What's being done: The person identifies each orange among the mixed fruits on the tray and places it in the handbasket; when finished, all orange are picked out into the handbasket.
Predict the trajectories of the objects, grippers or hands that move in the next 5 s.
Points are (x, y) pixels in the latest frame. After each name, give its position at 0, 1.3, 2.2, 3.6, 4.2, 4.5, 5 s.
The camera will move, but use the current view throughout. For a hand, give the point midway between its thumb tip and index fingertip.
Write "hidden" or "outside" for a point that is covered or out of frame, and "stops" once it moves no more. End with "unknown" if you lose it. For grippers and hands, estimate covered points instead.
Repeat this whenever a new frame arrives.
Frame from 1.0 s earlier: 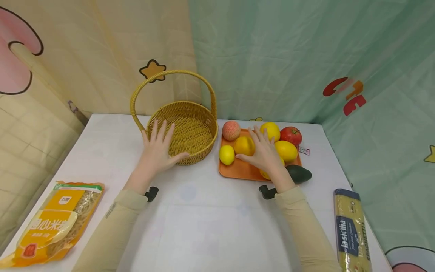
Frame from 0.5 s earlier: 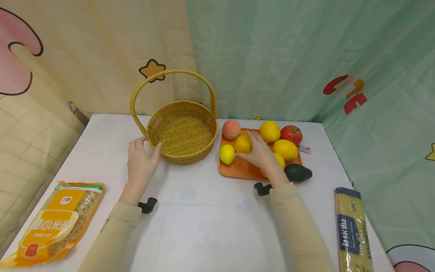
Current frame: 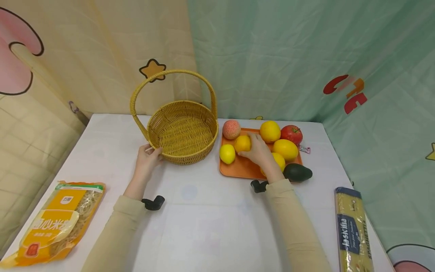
orange: (243, 144) (169, 144) (161, 144) (163, 140) stops
orange: (275, 163) (275, 163) (275, 163) (275, 163) (269, 163) (267, 162) (240, 150)
left hand: (152, 146) (147, 154) stops
right hand: (242, 143) (168, 140) (166, 139) (271, 161) (267, 163) (265, 161) (241, 147)

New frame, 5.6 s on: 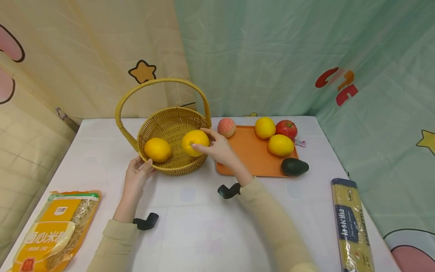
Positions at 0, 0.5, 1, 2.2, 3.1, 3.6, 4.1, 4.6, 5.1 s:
orange: (196, 143) (178, 146) (175, 153) (167, 157) stops
orange: (281, 145) (281, 145) (281, 145) (281, 145) (281, 145) (281, 145) (280, 144) (279, 144) (277, 137)
right hand: (195, 137) (177, 141) (171, 148) (169, 148) (243, 139) (275, 137) (278, 141) (279, 143) (277, 136)

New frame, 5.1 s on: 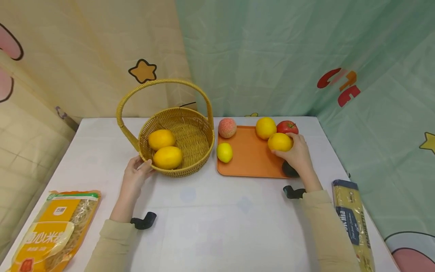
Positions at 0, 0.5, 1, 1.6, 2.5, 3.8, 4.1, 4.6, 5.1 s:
orange: (280, 144) (262, 138) (232, 135) (200, 131) (186, 131) stops
right hand: (280, 142) (265, 135) (233, 132) (199, 127) (184, 129) (189, 127) (202, 126) (237, 119) (262, 116)

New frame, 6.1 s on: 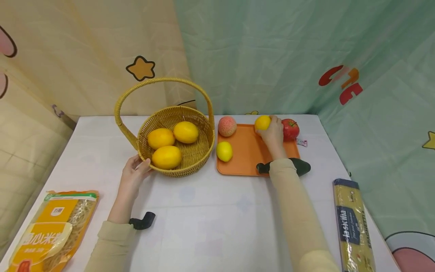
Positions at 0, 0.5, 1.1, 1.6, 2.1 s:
orange: (264, 125) (263, 126) (242, 128) (212, 134) (195, 142)
right hand: (263, 123) (264, 123) (245, 124) (213, 131) (191, 141)

